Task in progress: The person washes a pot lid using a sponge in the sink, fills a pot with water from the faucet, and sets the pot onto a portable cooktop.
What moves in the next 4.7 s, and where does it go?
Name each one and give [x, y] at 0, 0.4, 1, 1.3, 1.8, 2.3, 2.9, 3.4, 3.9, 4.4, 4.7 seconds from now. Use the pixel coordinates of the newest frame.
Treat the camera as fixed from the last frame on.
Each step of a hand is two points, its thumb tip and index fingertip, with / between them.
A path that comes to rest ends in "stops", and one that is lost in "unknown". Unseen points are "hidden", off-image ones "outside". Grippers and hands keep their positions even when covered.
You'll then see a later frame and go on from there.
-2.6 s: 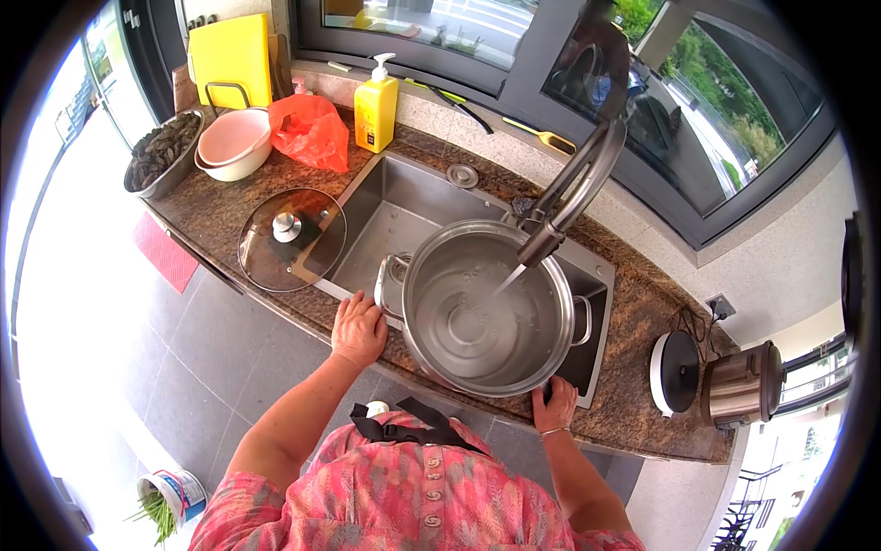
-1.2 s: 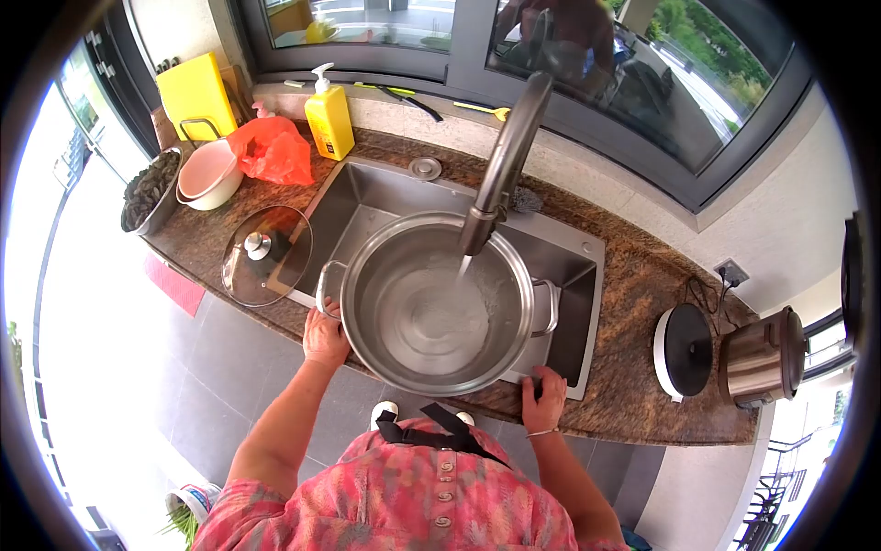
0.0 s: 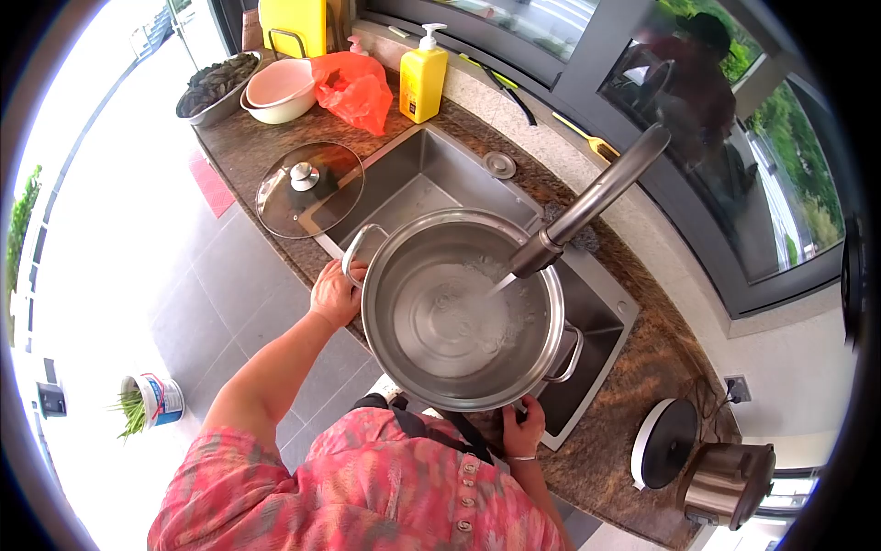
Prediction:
right hand: [508, 406]/[521, 396] [506, 402]/[519, 394] [503, 401]/[518, 394] [502, 401]/[519, 393] [502, 402]/[519, 394] [503, 401]/[517, 395] [502, 401]/[518, 395] [502, 402]/[518, 395] [541, 380]/[550, 375] [574, 269]/[586, 268] [553, 244]/[564, 233]

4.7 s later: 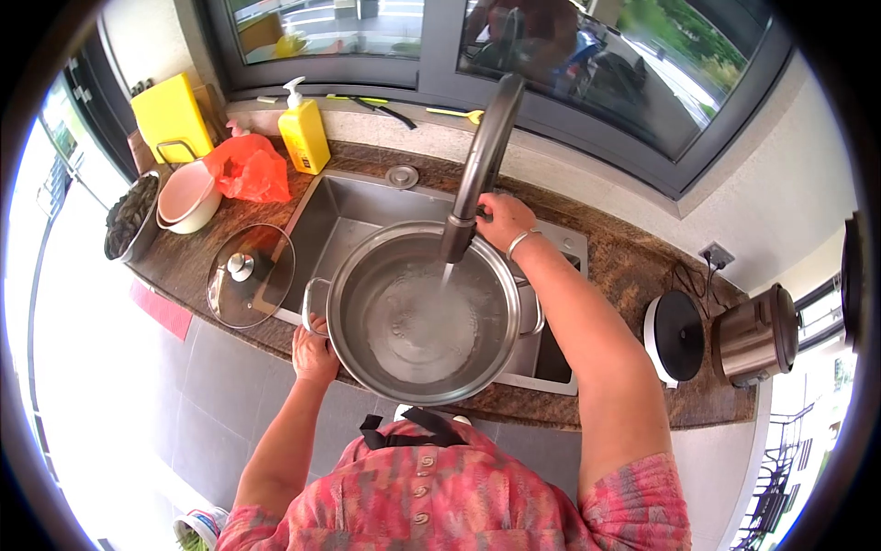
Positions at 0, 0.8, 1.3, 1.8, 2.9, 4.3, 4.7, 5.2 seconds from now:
right hand: [472, 221]/[478, 206] [481, 217]/[487, 218] [484, 217]/[490, 219] stops

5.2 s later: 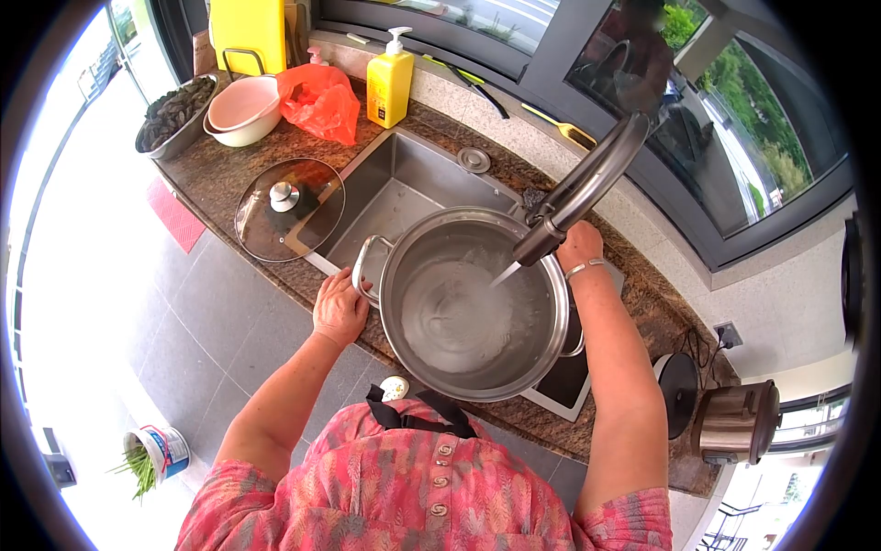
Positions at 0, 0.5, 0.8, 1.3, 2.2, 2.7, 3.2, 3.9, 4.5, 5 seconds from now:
stainless steel pot: [474, 304] [474, 304] [474, 304] [474, 304] [474, 304] [474, 304] [474, 304] [473, 304] [514, 341] [663, 399]
left hand: [363, 296]/[368, 287] [363, 297]/[368, 287] [363, 297]/[368, 287] [363, 297]/[368, 287] [363, 297]/[368, 287] [363, 298]/[368, 286] [363, 297]/[368, 287] [367, 246]/[374, 272] [408, 289]/[403, 322] [629, 374]/[614, 388]
right hand: [560, 233]/[562, 239] [559, 233]/[561, 238] [559, 232]/[561, 237] [559, 231]/[560, 236] [558, 234]/[560, 238] [560, 234]/[561, 238] [564, 214]/[567, 221] [593, 323]/[573, 326] [618, 347]/[607, 355] [725, 408]/[715, 414]

